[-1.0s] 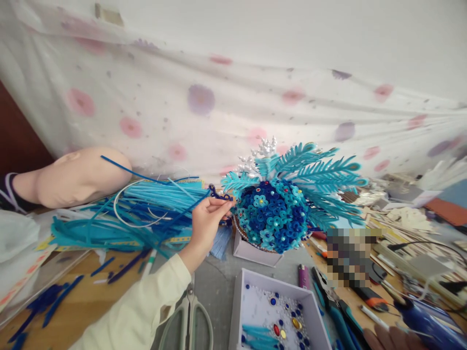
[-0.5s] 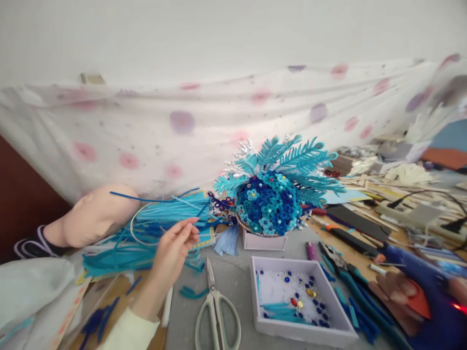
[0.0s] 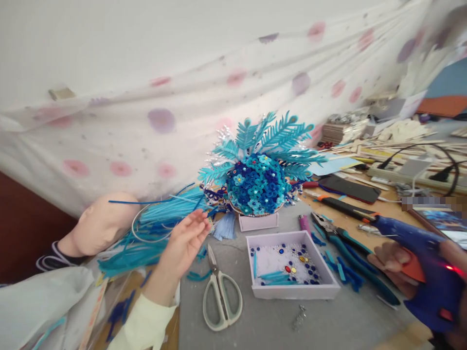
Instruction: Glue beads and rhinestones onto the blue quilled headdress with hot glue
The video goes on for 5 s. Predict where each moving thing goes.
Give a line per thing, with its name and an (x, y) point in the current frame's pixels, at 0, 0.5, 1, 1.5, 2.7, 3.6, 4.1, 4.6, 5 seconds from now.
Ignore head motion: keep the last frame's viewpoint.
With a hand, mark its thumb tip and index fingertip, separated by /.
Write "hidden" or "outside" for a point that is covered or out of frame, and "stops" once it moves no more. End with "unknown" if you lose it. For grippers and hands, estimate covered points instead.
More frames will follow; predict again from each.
blue hot glue gun: (427, 258) (423, 264) (395, 274) (368, 270) (354, 251) (411, 262) (425, 260) (443, 253) (435, 254)
left hand: (205, 222)/(200, 213) (216, 239)/(210, 224) (214, 255)/(216, 234) (250, 258)/(278, 234) (407, 342)/(431, 333) (225, 231)/(231, 227) (231, 219)/(230, 227) (243, 222)/(224, 211) (251, 216)/(231, 207)
right hand: (432, 238)/(403, 259) (416, 235)/(393, 261) (371, 255)/(356, 277) (341, 260)/(348, 274) (348, 254)/(349, 265) (386, 248)/(382, 260) (395, 244)/(387, 264) (431, 228)/(411, 253) (414, 233)/(406, 254)

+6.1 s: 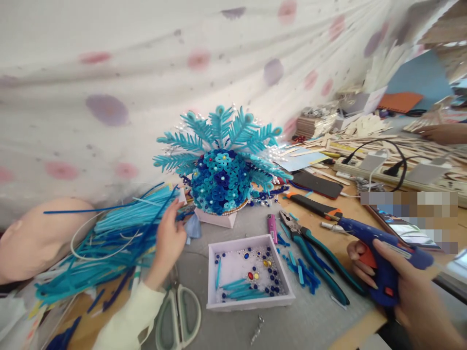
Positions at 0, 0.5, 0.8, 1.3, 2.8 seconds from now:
blue hot glue gun: (383, 251) (377, 251) (371, 248) (371, 246) (372, 253)
left hand: (185, 218)/(185, 202) (213, 254)/(213, 259) (244, 271)/(243, 274) (237, 271)/(244, 275) (245, 267)/(252, 271)

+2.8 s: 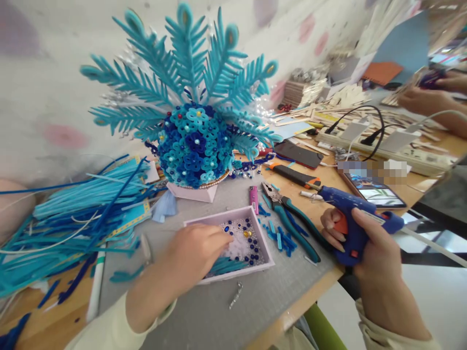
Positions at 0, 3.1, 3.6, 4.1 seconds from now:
blue hot glue gun: (354, 216) hidden hidden (285, 325)

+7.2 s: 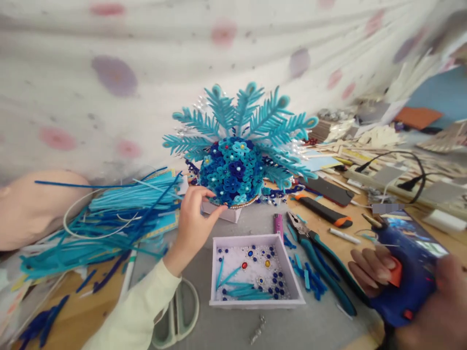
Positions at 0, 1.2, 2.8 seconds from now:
blue hot glue gun: hidden (388, 257) (405, 274)
left hand: (220, 203)/(213, 198) (219, 201)/(204, 190) (250, 186)/(238, 147)

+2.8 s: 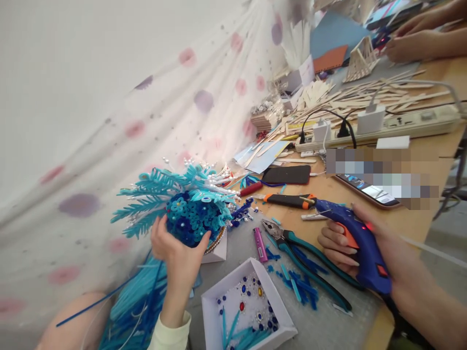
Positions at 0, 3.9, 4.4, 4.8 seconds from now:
left hand: (206, 227)/(166, 213) (219, 333)/(235, 328) (242, 321)/(251, 335) (250, 320)/(254, 326)
right hand: (343, 205)/(347, 232) (362, 229)/(375, 270) (357, 224)/(371, 270) unknown

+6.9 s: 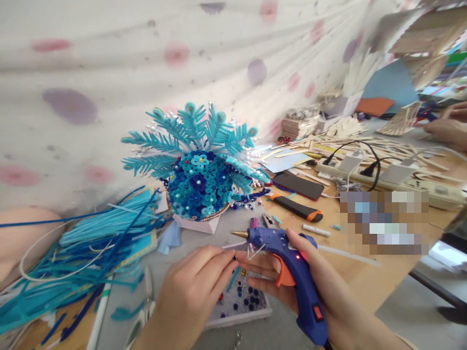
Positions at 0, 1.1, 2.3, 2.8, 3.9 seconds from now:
blue hot glue gun: (292, 261) (303, 272) (320, 263) (369, 244) (363, 242)
gold-backed oval rhinestone: (235, 257) (226, 253) (213, 246) (235, 205) hidden
left hand: (232, 262)/(237, 257) (226, 258)/(224, 251) (213, 247)/(209, 243) (233, 204)/(233, 204) (232, 194)/(228, 184)
right hand: (276, 228)/(278, 258) (294, 242)/(296, 306) (311, 236)/(299, 274) (367, 214)/(370, 252) (362, 214)/(359, 249)

